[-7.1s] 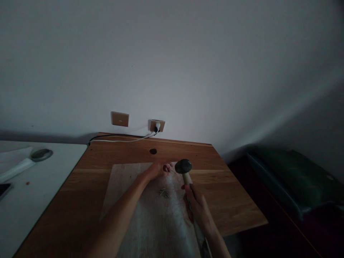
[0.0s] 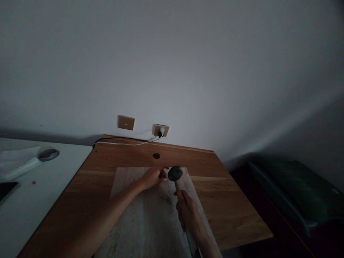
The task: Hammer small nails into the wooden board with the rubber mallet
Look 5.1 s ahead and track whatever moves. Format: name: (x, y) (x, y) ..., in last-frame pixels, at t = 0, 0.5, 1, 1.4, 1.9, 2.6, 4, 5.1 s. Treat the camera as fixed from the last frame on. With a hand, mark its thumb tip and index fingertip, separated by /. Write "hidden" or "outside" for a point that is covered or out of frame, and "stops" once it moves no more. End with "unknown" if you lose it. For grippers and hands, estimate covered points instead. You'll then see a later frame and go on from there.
rubber mallet with wooden handle: (178, 185) (182, 196) (182, 196) (182, 196) (181, 196) (170, 183) (169, 186) (186, 204)
left hand: (165, 180)/(170, 172) (159, 201)/(164, 195) (155, 178)/(159, 180) (159, 177)/(162, 179) (158, 179)/(161, 181) (159, 181)/(164, 174) (156, 179)/(164, 174) (165, 200)/(166, 204)
right hand: (177, 191)/(173, 198) (184, 204)/(178, 214) unknown

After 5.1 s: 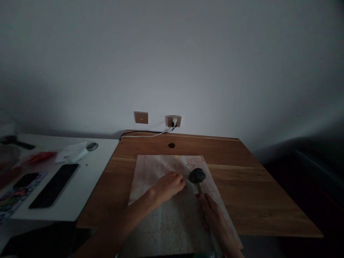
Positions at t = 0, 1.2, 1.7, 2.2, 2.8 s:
rubber mallet with wooden handle: (199, 187) (200, 186) (200, 186) (200, 187) (188, 173)
left hand: (179, 182)/(180, 186) (165, 165)/(168, 165) (165, 165)/(168, 165) (168, 165)/(170, 166) (165, 166)/(170, 161)
right hand: (200, 194)/(199, 203) (201, 194)/(198, 201) (200, 194)/(197, 202) (200, 194)/(198, 201) (188, 179)/(186, 185)

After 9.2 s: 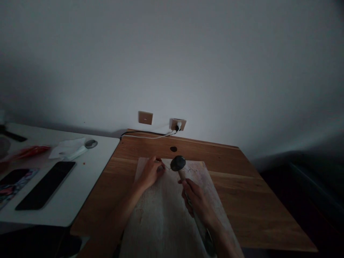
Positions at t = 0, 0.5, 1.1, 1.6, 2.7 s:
rubber mallet with wooden handle: (182, 174) (173, 173) (174, 174) stops
right hand: (183, 180)/(179, 184) (173, 179)/(172, 185) (173, 179)/(173, 185) (172, 180)/(172, 186) (172, 181)/(172, 189)

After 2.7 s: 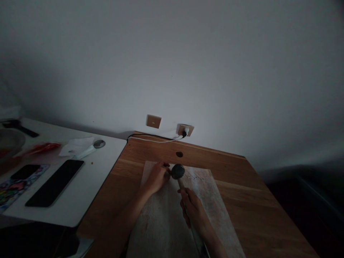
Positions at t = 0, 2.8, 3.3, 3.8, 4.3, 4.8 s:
rubber mallet with wooden handle: (181, 183) hidden (216, 212) (216, 212) (201, 199) (185, 185)
left hand: (166, 175)/(172, 174) (165, 170)/(165, 170) (165, 172)/(167, 172) stops

